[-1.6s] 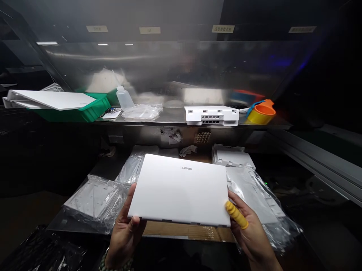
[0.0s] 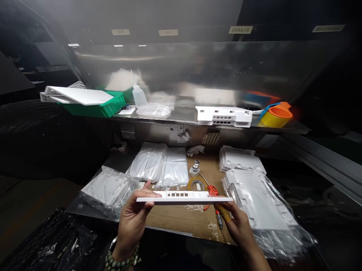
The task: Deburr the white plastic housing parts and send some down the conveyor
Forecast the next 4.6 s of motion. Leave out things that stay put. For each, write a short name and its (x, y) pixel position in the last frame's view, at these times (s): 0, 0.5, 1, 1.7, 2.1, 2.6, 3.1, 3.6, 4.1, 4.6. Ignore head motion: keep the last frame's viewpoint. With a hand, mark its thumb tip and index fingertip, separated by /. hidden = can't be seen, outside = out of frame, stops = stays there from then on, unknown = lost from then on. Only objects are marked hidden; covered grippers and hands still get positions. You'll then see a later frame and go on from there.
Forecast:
white plastic router housing: (184, 197) (173, 209) (143, 205) (144, 185) (147, 180) (153, 183) (152, 184) (150, 185) (146, 194) (152, 213)
small white wiping pad: hidden hidden (197, 185) (194, 166) (179, 169) (145, 210) (137, 216) (200, 181) (189, 187) (185, 168)
left hand: (152, 199)/(153, 200) (131, 195)/(145, 188) (120, 210)/(134, 184) (125, 188)/(134, 174) (130, 181)/(139, 168) (143, 184)/(142, 165) unknown
right hand: (219, 208)/(214, 202) (213, 219)/(206, 213) (196, 184)/(198, 183) (196, 168)/(195, 169) (184, 172)/(181, 169) (149, 214)/(142, 211) (148, 221)/(138, 216) (205, 189)/(200, 182) (198, 192)/(190, 188) (191, 170)/(186, 168)

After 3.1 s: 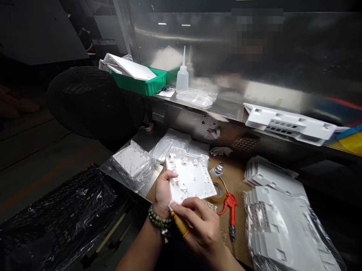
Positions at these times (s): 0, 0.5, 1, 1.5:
white plastic router housing: (182, 175) (180, 175) (173, 182) (175, 201)
small white wiping pad: (172, 205) (240, 191) (223, 192) (225, 171)
right hand: (181, 214)/(174, 206) (245, 202)/(241, 193) (232, 202)/(224, 194) (232, 175)/(225, 171)

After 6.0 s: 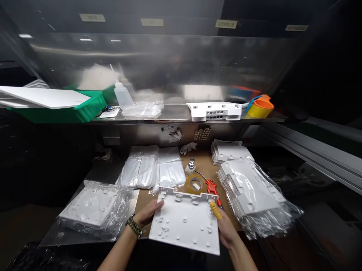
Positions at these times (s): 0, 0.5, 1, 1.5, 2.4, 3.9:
white plastic router housing: (186, 221) (226, 206) (196, 193) (177, 183) (175, 181) (142, 194)
clear plastic bag: (171, 166) (171, 166) (169, 170) (167, 171) (169, 177) (147, 196)
left hand: (166, 199)/(168, 204) (173, 181)/(172, 178) (171, 175)/(170, 174) (170, 174)/(169, 172) (172, 162)/(176, 157) (133, 208)/(144, 203)
right hand: (209, 208)/(204, 205) (261, 219)/(252, 213) (211, 203)/(213, 197) (185, 191)/(188, 183) (181, 198)/(182, 187) (165, 203)/(158, 196)

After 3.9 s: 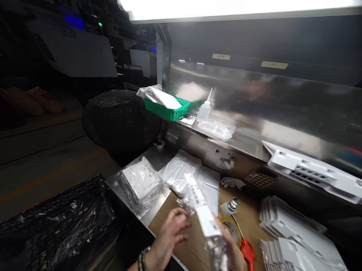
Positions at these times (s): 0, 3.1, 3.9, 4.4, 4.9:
white plastic router housing: (201, 209) (151, 185) stops
white plastic router housing: hidden outside outside (257, 267) (192, 216)
clear plastic bag: (202, 215) (155, 190) stops
left hand: (179, 212)/(187, 214) (245, 262)/(212, 207) outside/(233, 222) (192, 208)/(203, 202) (175, 211)/(173, 194)
right hand: (211, 233)/(203, 219) outside outside outside (228, 224)/(230, 223)

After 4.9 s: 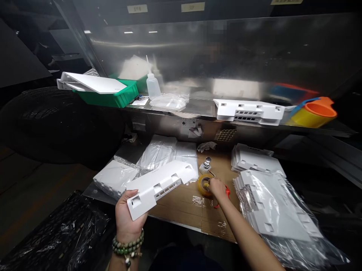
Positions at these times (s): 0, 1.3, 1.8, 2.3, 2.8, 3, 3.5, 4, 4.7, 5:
white plastic router housing: (161, 187) (175, 183) (180, 186) (187, 186) (191, 194) (190, 195) (196, 197) (200, 198) (187, 188) (186, 187)
small white wiping pad: (207, 185) (181, 201) (208, 187) (250, 181) (239, 180) (239, 181) (251, 184) (255, 190) (209, 187) (193, 199)
left hand: (140, 190)/(140, 177) (163, 197)/(160, 200) (159, 191)/(160, 180) (157, 187)/(164, 176) (131, 203)/(164, 196) (131, 202)/(167, 184) (168, 193)/(170, 187) (179, 209)/(184, 203) (184, 205)/(192, 200) (184, 204)/(195, 199)
right hand: (205, 180)/(208, 178) (185, 205)/(183, 203) (210, 193)/(210, 189) (249, 183)/(253, 177) (238, 182)/(235, 179) (237, 184)/(235, 179) (253, 187)/(248, 182) (264, 188)/(245, 189) (215, 196)/(211, 188) (202, 203)/(196, 203)

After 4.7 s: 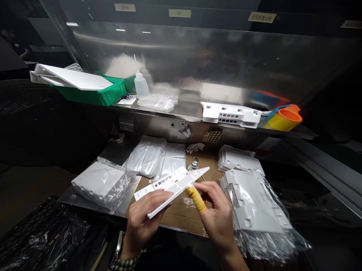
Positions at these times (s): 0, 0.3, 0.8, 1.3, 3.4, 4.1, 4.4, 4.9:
white plastic router housing: (170, 187) (169, 187) (167, 187) (167, 186) (151, 173) (162, 177) (157, 170) (155, 175)
small white wiping pad: (191, 186) (174, 197) (183, 187) (186, 181) (158, 227) (167, 198) (150, 200) (135, 214)
left hand: (166, 205)/(173, 199) (167, 203)/(176, 198) (165, 203)/(174, 197) (164, 201)/(173, 195) (138, 189)/(138, 181) (137, 170)/(155, 166) (139, 162)/(152, 156) (140, 166)/(144, 159)
right hand: (196, 194)/(193, 186) (183, 201)/(176, 201) (186, 190)/(182, 192) (188, 186)/(184, 189) (154, 235)/(152, 234) (174, 202)/(170, 198) (158, 202)/(150, 193) (145, 215)/(135, 211)

